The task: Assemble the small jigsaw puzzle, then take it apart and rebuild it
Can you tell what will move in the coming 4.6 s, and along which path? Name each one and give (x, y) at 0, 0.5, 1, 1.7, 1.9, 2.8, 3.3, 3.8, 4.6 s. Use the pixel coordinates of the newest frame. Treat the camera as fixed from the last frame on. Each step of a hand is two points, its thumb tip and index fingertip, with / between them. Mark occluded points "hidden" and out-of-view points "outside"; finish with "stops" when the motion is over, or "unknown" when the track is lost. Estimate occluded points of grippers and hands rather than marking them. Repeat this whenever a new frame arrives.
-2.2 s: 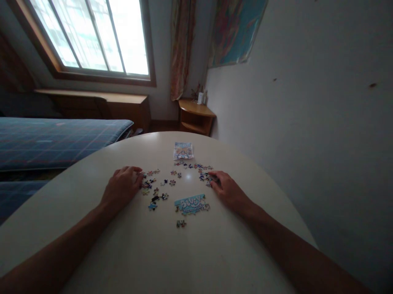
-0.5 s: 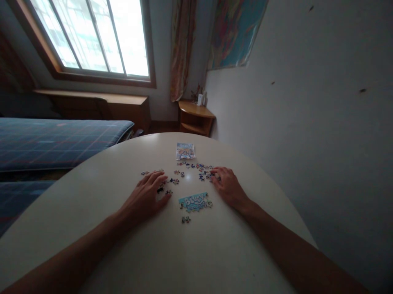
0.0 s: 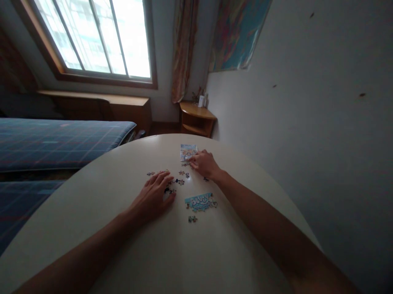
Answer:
small multicolored jigsaw piece: (190, 164) (190, 170) (189, 170) (214, 180) (211, 183) (206, 188) (203, 191) (208, 194) (208, 197)
left hand: (172, 192)/(174, 179) (174, 195)/(179, 180) (179, 202)/(188, 194) (181, 203)/(188, 204) (181, 204)/(189, 205) (177, 201)/(187, 201) (181, 204)/(190, 203) (186, 212)/(199, 205) (189, 237)/(205, 216)
right hand: (191, 163)/(189, 162) (190, 170)/(191, 170) (189, 173)/(189, 171) (216, 182)/(213, 180) (210, 186)/(207, 181) (189, 204)/(195, 209) (204, 188)/(207, 194) (209, 191)/(209, 196) (210, 200)/(208, 197)

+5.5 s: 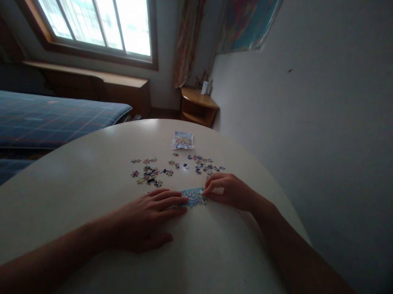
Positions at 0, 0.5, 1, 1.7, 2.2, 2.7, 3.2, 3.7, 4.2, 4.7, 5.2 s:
small patterned jigsaw piece: (209, 175) (209, 175) (209, 175) (210, 178) (182, 189) (177, 194) stops
left hand: (169, 237)/(190, 214) (168, 237)/(189, 213) (168, 237)/(190, 213) (169, 235)/(190, 211) (173, 197)/(177, 188) (173, 198)/(174, 198) (174, 201)/(174, 202) (173, 201)/(173, 202) (172, 199)/(174, 201) (172, 198)/(175, 197) (173, 198)/(174, 195)
right hand: (206, 196)/(206, 198) (206, 199)/(201, 199) (210, 184)/(208, 185) (213, 180)/(210, 178) (186, 189)/(183, 184) (184, 201)/(180, 193) (184, 204)/(179, 201) (183, 205)/(180, 197) (184, 204)/(181, 198) (181, 201)/(177, 191) (182, 199)/(177, 191)

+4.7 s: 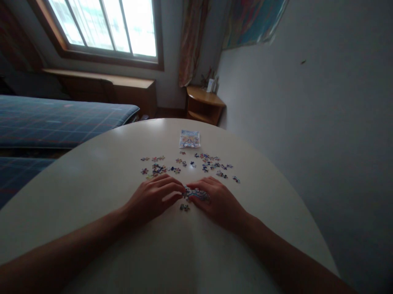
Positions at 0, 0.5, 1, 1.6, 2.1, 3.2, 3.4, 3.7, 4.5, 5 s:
left hand: (181, 194)/(184, 194) (182, 195)/(183, 192) (182, 195)/(182, 192) (181, 201)/(182, 203) (180, 202)/(184, 203) (180, 207)/(186, 206) (179, 208)/(187, 205) (179, 207)/(186, 206) (177, 208)/(183, 208) (171, 191)/(174, 194)
right hand: (190, 198)/(186, 188) (190, 196)/(186, 188) (189, 195)/(185, 189) (193, 204)/(188, 197) (192, 204)/(187, 198) (189, 213)/(188, 209) (189, 212)/(188, 206) (189, 209)/(187, 205) (191, 211)/(191, 209) (192, 213)/(188, 206)

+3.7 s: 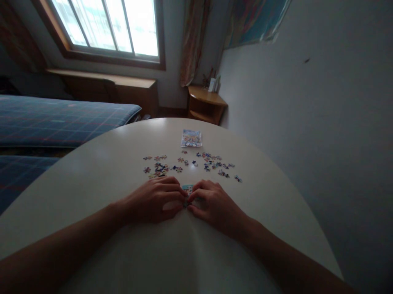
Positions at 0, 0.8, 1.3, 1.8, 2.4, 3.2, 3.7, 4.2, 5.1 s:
left hand: (180, 206)/(188, 204) (179, 207)/(185, 207) (173, 190)/(176, 193) (163, 176)/(168, 172) (166, 177)/(170, 173) (166, 178)/(171, 174) (167, 178)/(171, 175) (167, 178)/(172, 175) (176, 191)/(187, 182)
right hand: (190, 208)/(189, 204) (193, 210)/(193, 208) (194, 212)/(190, 205) (194, 213)/(189, 206) (193, 212)/(191, 211) (192, 214)/(188, 214) (194, 202)/(191, 202) (199, 190)/(200, 167) (200, 202)/(193, 193)

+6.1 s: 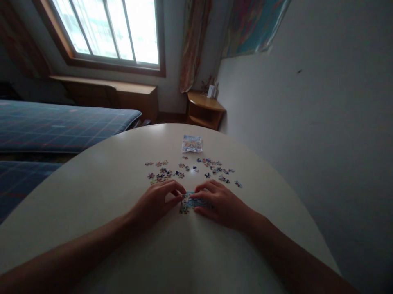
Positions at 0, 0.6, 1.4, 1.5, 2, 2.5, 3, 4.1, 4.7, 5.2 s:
partly assembled blue puzzle section: (196, 201) (194, 202) (194, 202) (194, 202) (194, 202) (194, 202) (194, 200) (193, 198) (197, 193) (197, 193)
left hand: (181, 196)/(183, 196) (181, 197)/(184, 200) (177, 198)/(184, 199) (178, 197)/(184, 199) (179, 198)/(184, 199) (182, 200)/(182, 202) (185, 226)/(192, 209) (185, 218)/(189, 206) (184, 215)/(192, 200) (184, 216)/(192, 199)
right hand: (196, 210)/(190, 199) (195, 214)/(187, 199) (195, 212)/(188, 198) (195, 212)/(188, 198) (196, 212)/(188, 199) (196, 211)/(189, 198) (197, 209)/(191, 197) (197, 206)/(189, 196) (235, 182)/(237, 184) (234, 177)/(233, 177)

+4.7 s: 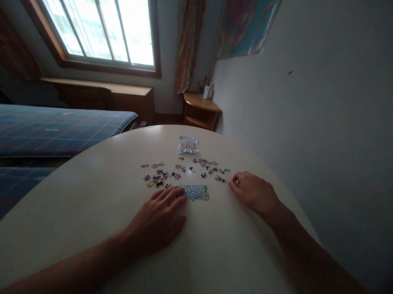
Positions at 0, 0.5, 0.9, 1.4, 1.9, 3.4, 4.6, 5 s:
small blue jigsaw piece: (158, 199) (158, 199) (158, 199) (158, 199) (160, 200) (167, 203) (166, 200) (169, 204)
left hand: (182, 215)/(189, 200) (181, 216)/(189, 199) (181, 217)/(191, 198) (163, 200)/(165, 195) (156, 200)/(157, 202) (161, 204)/(163, 203) (163, 195)/(169, 198) (165, 206)/(169, 205)
right hand: (231, 181)/(233, 182) (230, 176)/(229, 176) (212, 177)/(212, 170) (206, 187)/(202, 176) (206, 187)/(202, 176) (205, 188)/(201, 176) (206, 186)/(204, 173) (205, 186)/(206, 171)

